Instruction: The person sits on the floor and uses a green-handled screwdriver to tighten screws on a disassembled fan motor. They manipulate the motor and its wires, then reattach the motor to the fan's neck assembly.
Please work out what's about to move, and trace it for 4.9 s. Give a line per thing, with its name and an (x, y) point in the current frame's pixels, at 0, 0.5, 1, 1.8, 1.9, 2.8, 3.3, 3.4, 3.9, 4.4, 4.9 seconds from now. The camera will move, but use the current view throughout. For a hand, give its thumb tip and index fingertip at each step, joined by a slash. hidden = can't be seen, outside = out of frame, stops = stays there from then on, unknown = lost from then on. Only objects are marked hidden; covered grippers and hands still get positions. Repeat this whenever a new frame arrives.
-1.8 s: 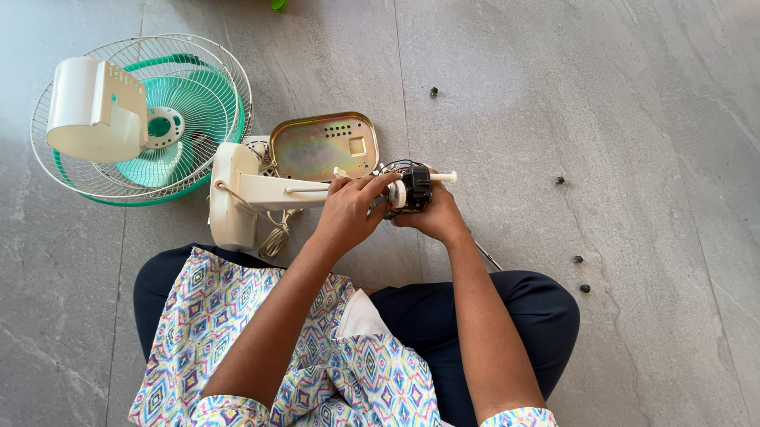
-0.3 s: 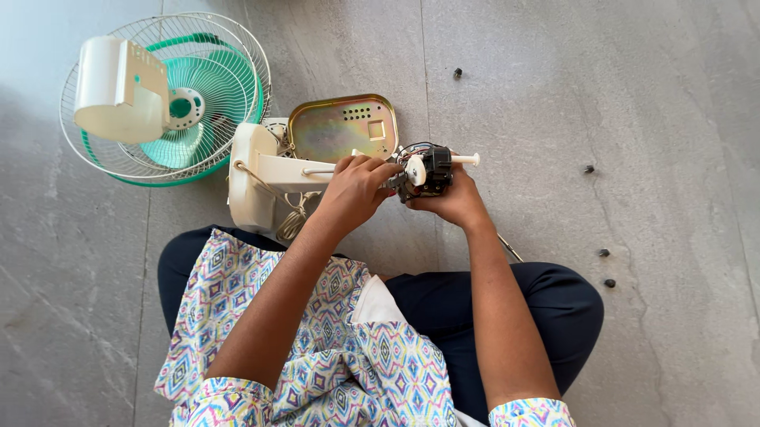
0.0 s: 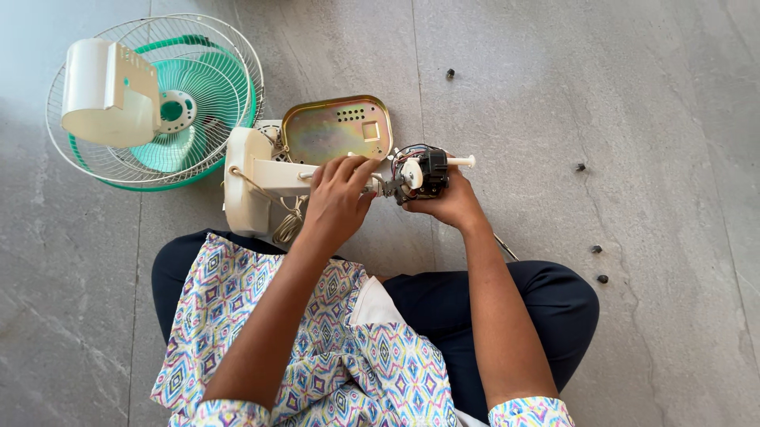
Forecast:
metal fan motor with black gearbox: (427, 171) (433, 171) (436, 170) (451, 161) (461, 157) (527, 174) (435, 186) (441, 186) (438, 188) (438, 196) (458, 171)
white fan base with neck: (266, 178) (266, 178) (267, 170) (275, 179) (275, 171) (378, 187) (390, 198) (389, 199) (407, 214) stops
white crank wheel with metal link: (412, 173) (416, 175) (422, 176) (437, 177) (447, 177) hidden hidden hidden hidden hidden hidden
left hand: (372, 193)/(372, 161) (315, 205)/(312, 197) (313, 170)/(319, 174) (323, 176)/(328, 176) (327, 174)/(333, 171) (383, 219)/(406, 189) (383, 220)/(415, 206) (385, 221)/(421, 210) (341, 178)/(347, 182) (438, 171)/(453, 136) (431, 178)/(420, 123)
right hand: (405, 207)/(424, 165) (403, 197)/(428, 160) (410, 196)/(433, 166) (421, 190)/(451, 134) (428, 186)/(465, 123) (495, 204)/(544, 160) (427, 240)/(421, 204) (429, 240)/(421, 205) (457, 246)/(445, 198) (410, 266)/(482, 190) (517, 203)/(539, 179)

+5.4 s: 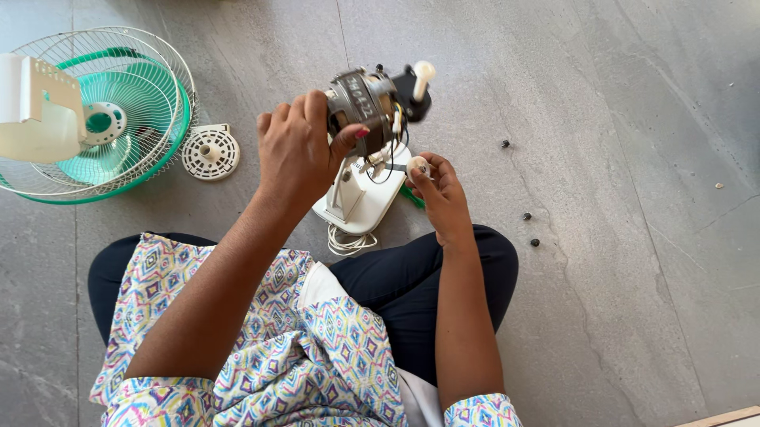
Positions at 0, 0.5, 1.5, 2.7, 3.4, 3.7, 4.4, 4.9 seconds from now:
metal fan motor with black gearbox: (366, 109) (355, 96) (357, 109) (373, 110) (393, 109) (395, 139) (355, 145) (363, 149)
left hand: (365, 129)/(324, 116) (373, 109)/(307, 81) (371, 127)/(306, 89) (306, 135)/(383, 67) (383, 140)/(390, 87) (364, 156)/(410, 125) (335, 142)/(370, 155) (416, 190)/(387, 117)

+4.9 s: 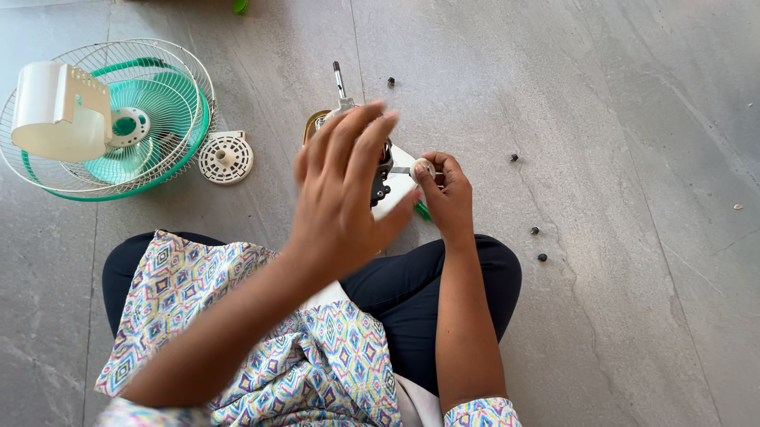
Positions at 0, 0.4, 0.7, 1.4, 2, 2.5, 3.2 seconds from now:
metal fan motor with black gearbox: (360, 154) (356, 145) (347, 147) (321, 141) (317, 140) (310, 134) (309, 123)
white crank wheel with metal link: (423, 171) (421, 170) (422, 173) (415, 172) (415, 172) (414, 171) (414, 153)
left hand: (412, 196)/(384, 123) (385, 185)/(325, 125) (358, 194)/(317, 113) (302, 187)/(270, 99) (274, 174)/(270, 111) (246, 154)/(267, 100) (243, 134)/(264, 83)
right hand: (417, 166)/(422, 158) (415, 167)/(421, 158) (415, 168)/(420, 160) (407, 170)/(415, 157) (406, 170)/(417, 156) (404, 174)/(416, 153) (401, 168)/(423, 137)

